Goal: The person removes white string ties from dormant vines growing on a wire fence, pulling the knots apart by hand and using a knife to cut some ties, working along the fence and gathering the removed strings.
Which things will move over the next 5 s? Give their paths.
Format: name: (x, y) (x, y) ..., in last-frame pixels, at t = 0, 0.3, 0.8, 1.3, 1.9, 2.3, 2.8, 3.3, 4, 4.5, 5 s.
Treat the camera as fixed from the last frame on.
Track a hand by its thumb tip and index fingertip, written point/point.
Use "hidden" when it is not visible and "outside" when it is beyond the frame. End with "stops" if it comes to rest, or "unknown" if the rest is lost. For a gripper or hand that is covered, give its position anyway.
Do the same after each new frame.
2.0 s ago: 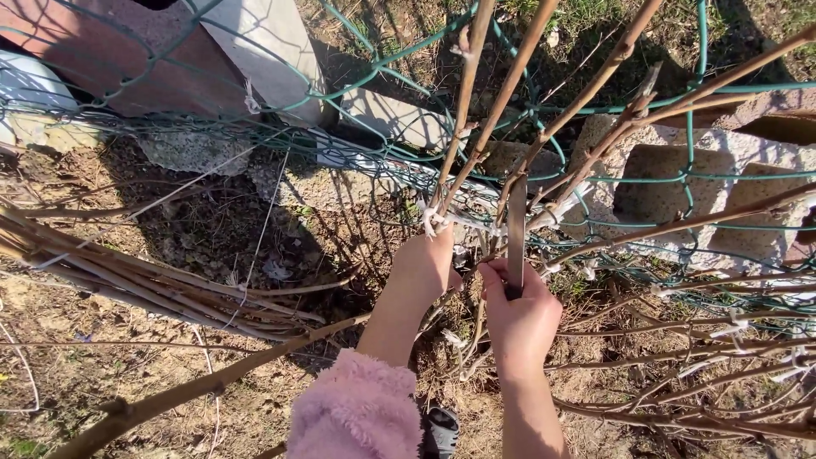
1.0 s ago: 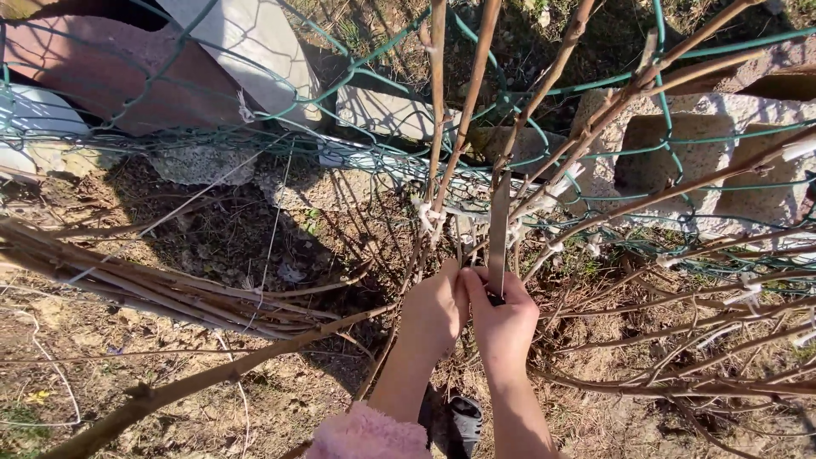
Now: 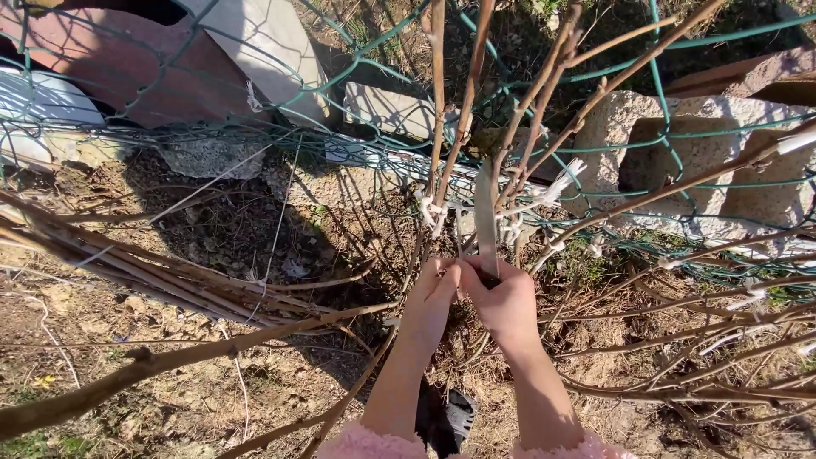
knife with black handle: (486, 227) (466, 246) (481, 240) (491, 236) (525, 255) (524, 246) hidden hidden hidden hidden hidden
thin forked vine branch: (535, 121) (539, 118) (510, 121) (594, 165) (461, 133) (534, 116) (501, 106) (452, 118) (441, 124) (475, 119) (489, 124)
left hand: (454, 271)/(465, 268) (461, 257)/(460, 266) (451, 251)/(451, 266) (452, 249)/(456, 260) (453, 250)/(455, 249) (460, 254)/(463, 250) (466, 248)/(473, 247) (463, 255)/(472, 247) (458, 253)/(459, 248) stops
right hand: (460, 270)/(457, 274) (461, 275)/(459, 279) (463, 264)/(466, 263) (456, 246)/(445, 252) (459, 247)/(462, 248) (484, 259)/(478, 247) unknown

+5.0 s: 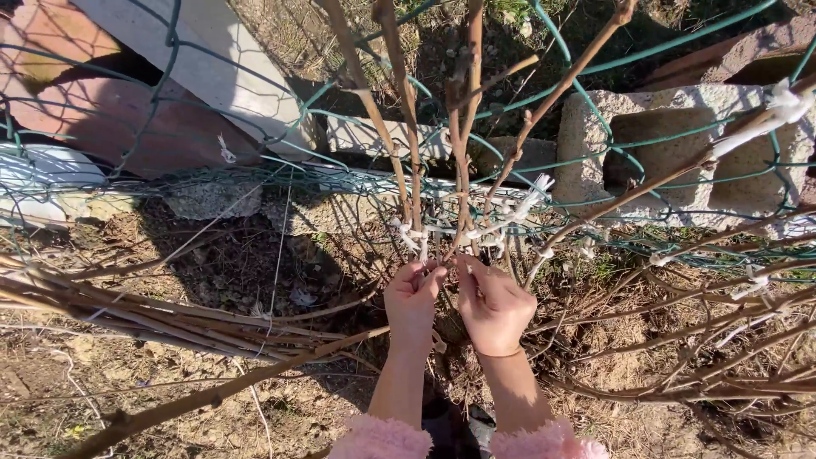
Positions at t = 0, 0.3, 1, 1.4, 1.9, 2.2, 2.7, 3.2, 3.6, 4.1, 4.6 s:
white string piece: hidden hidden hidden hidden hidden hidden (428, 258) (438, 279) (445, 304) (454, 339) hidden
thin forked vine branch: (456, 140) (473, 128) (447, 147) (433, 136) (446, 125) (445, 135) (437, 177) (445, 195) (408, 162) (423, 145) (434, 139)
left hand: (444, 266)/(442, 264) (444, 260)/(436, 259) (424, 261)/(426, 259) (426, 277)/(441, 276) (444, 261)/(454, 264) (442, 261)/(451, 267) (431, 252)/(436, 281) (427, 260)/(433, 263) (441, 270)/(447, 277) (446, 269)/(452, 267) (434, 266)/(439, 267)
right hand: (465, 261)/(463, 262) (470, 253)/(462, 257) (465, 271)/(468, 267) (451, 292)/(451, 286) (446, 272)/(448, 266) (436, 250)/(427, 254) (455, 245)/(446, 245) (454, 255)/(439, 262) (452, 281)/(440, 275) (452, 295)/(451, 280) (452, 282)/(450, 282)

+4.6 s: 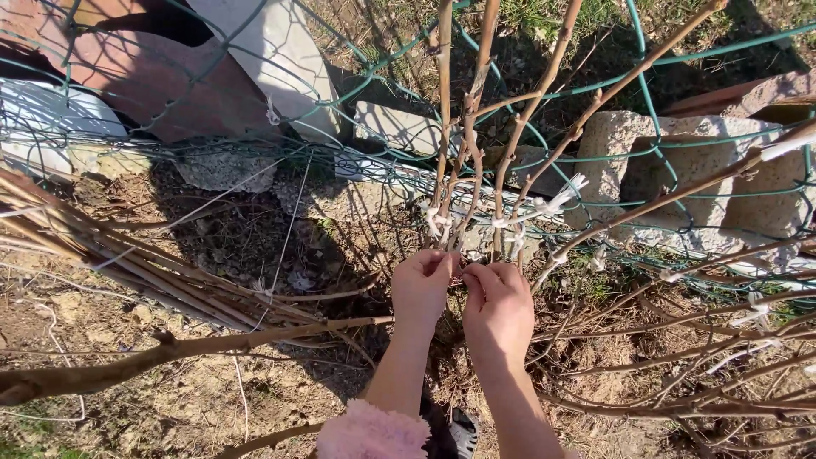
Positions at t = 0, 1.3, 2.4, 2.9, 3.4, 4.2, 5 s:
white string piece: hidden hidden (480, 280) (487, 312) (469, 286) (482, 254) (457, 344)
thin forked vine branch: (471, 134) (471, 161) (448, 142) (449, 131) (455, 133) (494, 167) (454, 139)
left hand: (453, 257)/(457, 260) (458, 262)/(461, 260) (461, 267)/(464, 260) (465, 270)/(468, 261) (465, 263)/(465, 255) (449, 259)/(458, 264) (467, 254)/(485, 276)
right hand: (470, 274)/(467, 274) (447, 242)/(461, 243) (480, 288)/(475, 301) (529, 319)/(522, 343) (463, 288)/(466, 300) (493, 232)/(486, 238) (452, 378)/(447, 363)

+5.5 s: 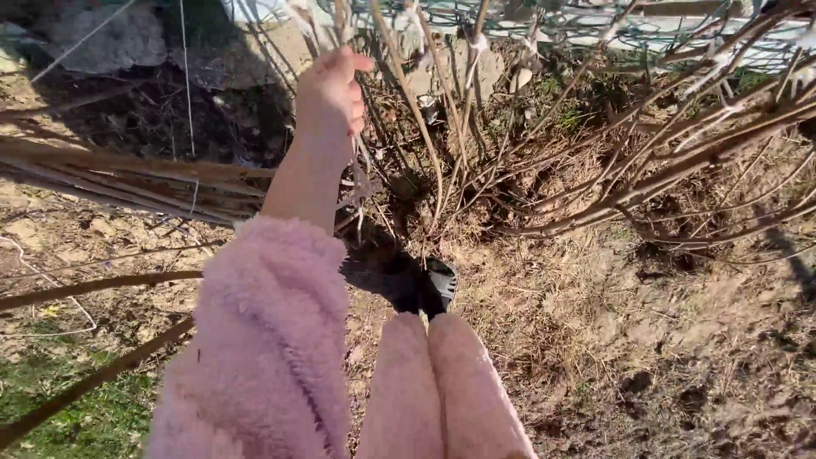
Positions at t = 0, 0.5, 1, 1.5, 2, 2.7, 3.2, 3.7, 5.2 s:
knife with black handle: hidden hidden (456, 292) (403, 110) (388, 84) (376, 95) (357, 81) (371, 92) (482, 250)
white string piece: (361, 179) (354, 181) (339, 171) (324, 161) (308, 150) (302, 163) (303, 140) (295, 134) hidden
thin forked vine branch: (342, 19) (333, 15) outside outside outside outside outside outside outside
left hand: (343, 45)/(372, 65) (339, 48)/(359, 67) (349, 47)/(364, 63) (341, 76)/(359, 96) (357, 87)/(368, 112) (341, 86)/(351, 114) (352, 87)/(358, 121) (347, 86)/(356, 120) (409, 293)/(424, 282)

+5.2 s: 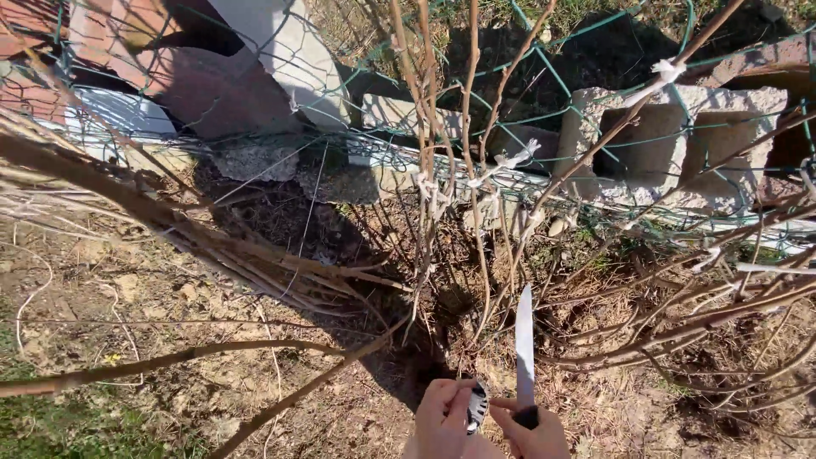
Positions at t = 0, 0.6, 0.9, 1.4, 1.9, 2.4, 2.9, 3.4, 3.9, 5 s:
knife with black handle: (525, 363) (457, 379) (470, 366) (516, 373) (500, 353) (466, 270) (426, 172) (415, 106) (421, 103) (436, 102)
long brown vine cane: (293, 398) (293, 398) (293, 398) (208, 168) (384, 97) (379, 44) (399, 13) (414, 19) (421, 39) (413, 45)
left hand: (466, 387)/(478, 380) (378, 403)/(370, 393) (321, 396)/(309, 386) (355, 334)/(352, 325) (376, 255)/(374, 248) (371, 202)/(371, 199) (375, 175)/(376, 172) (384, 178)/(366, 123) (393, 183)/(390, 132) (395, 167)/(396, 118)
right hand: (493, 408)/(490, 408) (444, 426)/(442, 421) (453, 419)/(451, 413) (489, 426)/(488, 420) (473, 402)/(473, 399) unknown

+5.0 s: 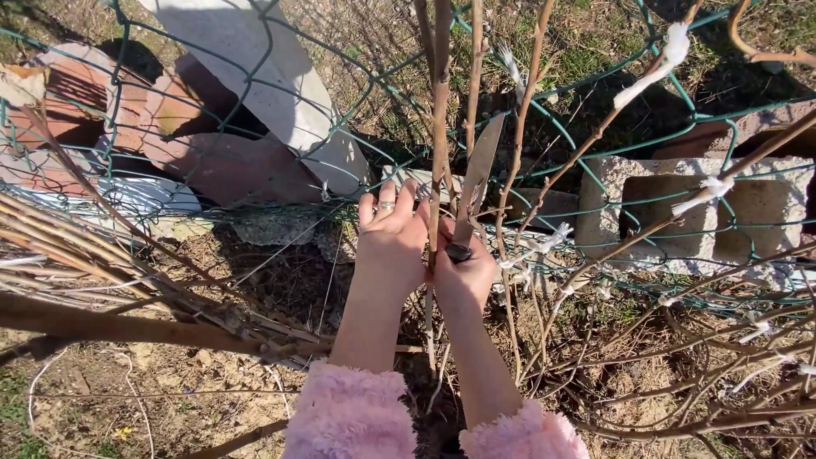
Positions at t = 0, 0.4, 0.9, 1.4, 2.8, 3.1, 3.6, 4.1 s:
knife with black handle: (472, 195) (463, 200) (467, 206) (462, 219) (473, 199) (481, 185) (478, 193) (480, 204)
long brown vine cane: (440, 134) (433, 136) (436, 136) (438, 138) (448, 149) (459, 138) (468, 140) (474, 159)
left hand: (429, 252)/(428, 206) (428, 241)/(425, 205) (436, 265)/(412, 247) (431, 270)/(421, 271) (410, 253)/(428, 281) (419, 259)/(432, 284) (450, 269)/(443, 268) (439, 280)/(454, 281)
right hand: (439, 244)/(432, 239) (439, 242)/(432, 239) (445, 248)/(445, 248) (429, 270)/(435, 269) (414, 260)/(422, 261) (419, 240)/(425, 243) (421, 252)/(438, 238) (427, 265)/(442, 258)

